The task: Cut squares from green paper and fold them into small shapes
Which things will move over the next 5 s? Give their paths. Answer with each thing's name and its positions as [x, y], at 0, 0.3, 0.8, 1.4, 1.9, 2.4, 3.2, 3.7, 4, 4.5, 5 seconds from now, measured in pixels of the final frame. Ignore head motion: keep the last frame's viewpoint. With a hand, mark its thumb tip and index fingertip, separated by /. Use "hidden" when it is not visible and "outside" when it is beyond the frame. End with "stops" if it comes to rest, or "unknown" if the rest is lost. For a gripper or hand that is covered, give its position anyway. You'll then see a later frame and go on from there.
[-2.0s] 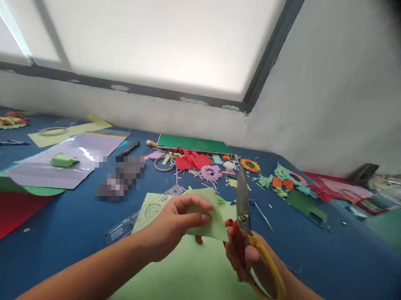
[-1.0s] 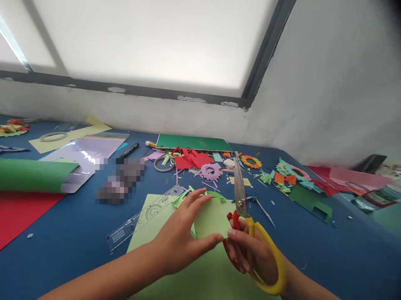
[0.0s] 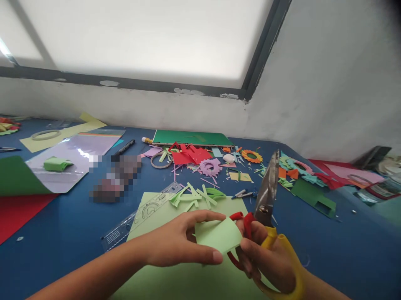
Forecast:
scissors with red and yellow handles: [264, 228] [266, 228] [264, 211] [262, 209] [259, 207] [257, 213] [248, 204] [269, 211] [263, 210] [270, 205] [272, 207]
stack of light green paper squares: [219, 237] [218, 236] [227, 232] [214, 213] [206, 204] [208, 208] [194, 183] [220, 215] [217, 210] [215, 208] [218, 213]
light green paper square: hidden hidden hidden hidden [225, 223] [217, 258] stops
light green paper square: hidden hidden hidden hidden hidden hidden [219, 222] [208, 241] stops
left hand: [225, 262]/[225, 219] [222, 253]/[226, 219] [223, 262]/[229, 227] [215, 217]/[218, 228] [201, 193]/[205, 199] [213, 214]/[209, 202] [189, 185]/[193, 184] [213, 215]/[217, 212] [208, 205]/[210, 205] [204, 205]/[205, 192] [211, 212]/[212, 222]
right hand: [241, 240]/[236, 243] [240, 242]/[238, 243] [238, 212]/[245, 216] [235, 220]/[244, 214] [230, 214]/[241, 214] [224, 225]/[240, 221] [226, 216]/[239, 217] [230, 220]/[249, 221] [231, 215]/[248, 219] [233, 214]/[253, 215] [235, 216]/[255, 216]

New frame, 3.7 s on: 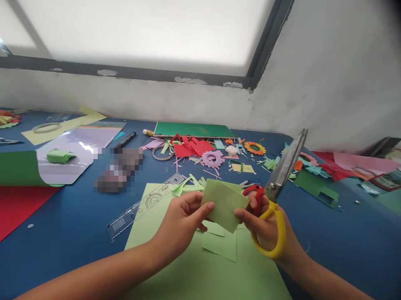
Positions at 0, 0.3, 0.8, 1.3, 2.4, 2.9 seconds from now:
stack of light green paper squares: [223, 204] [219, 199] [217, 197] [221, 202] [218, 197] [224, 199]
left hand: [216, 203]/[219, 201] [211, 194]/[213, 194] [206, 194]/[208, 182] [214, 201]/[215, 210] [204, 187]/[191, 165] [211, 201]/[205, 183]
right hand: [233, 208]/[252, 209] [234, 204]/[250, 208] [236, 203]/[255, 204] [237, 204]/[257, 205] [234, 207]/[252, 210] [238, 202]/[256, 205]

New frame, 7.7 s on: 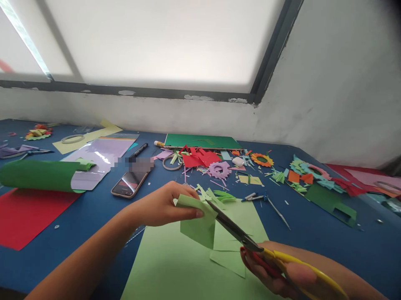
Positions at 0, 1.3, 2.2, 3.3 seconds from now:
scissors with red and yellow handles: [258, 252] [259, 269] [262, 270] hidden
stack of light green paper squares: [198, 221] [208, 249] [208, 252] [211, 244]
left hand: [203, 216]/[201, 221] [216, 250]/[220, 252] [218, 254]/[225, 254] [217, 247]/[225, 252]
right hand: [303, 270]/[270, 282] [324, 291]/outside [303, 280]/outside unknown

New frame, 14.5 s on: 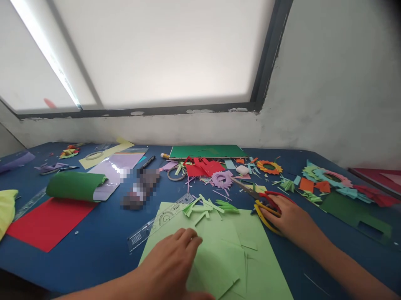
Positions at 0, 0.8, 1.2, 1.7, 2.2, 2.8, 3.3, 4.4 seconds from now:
stack of light green paper squares: [216, 238] [216, 238] [216, 238] [216, 238] [216, 238] [202, 216] [198, 218] [196, 218]
bunch of light green paper strips: [207, 208] [210, 205] [206, 194] [188, 178] stops
left hand: outside/[207, 250] [205, 224]/[205, 203] [196, 196]/[201, 197] [187, 180]/[187, 167] [202, 204]/[205, 193] [196, 208]/[196, 211] [192, 206]/[193, 211] [190, 207]/[191, 208]

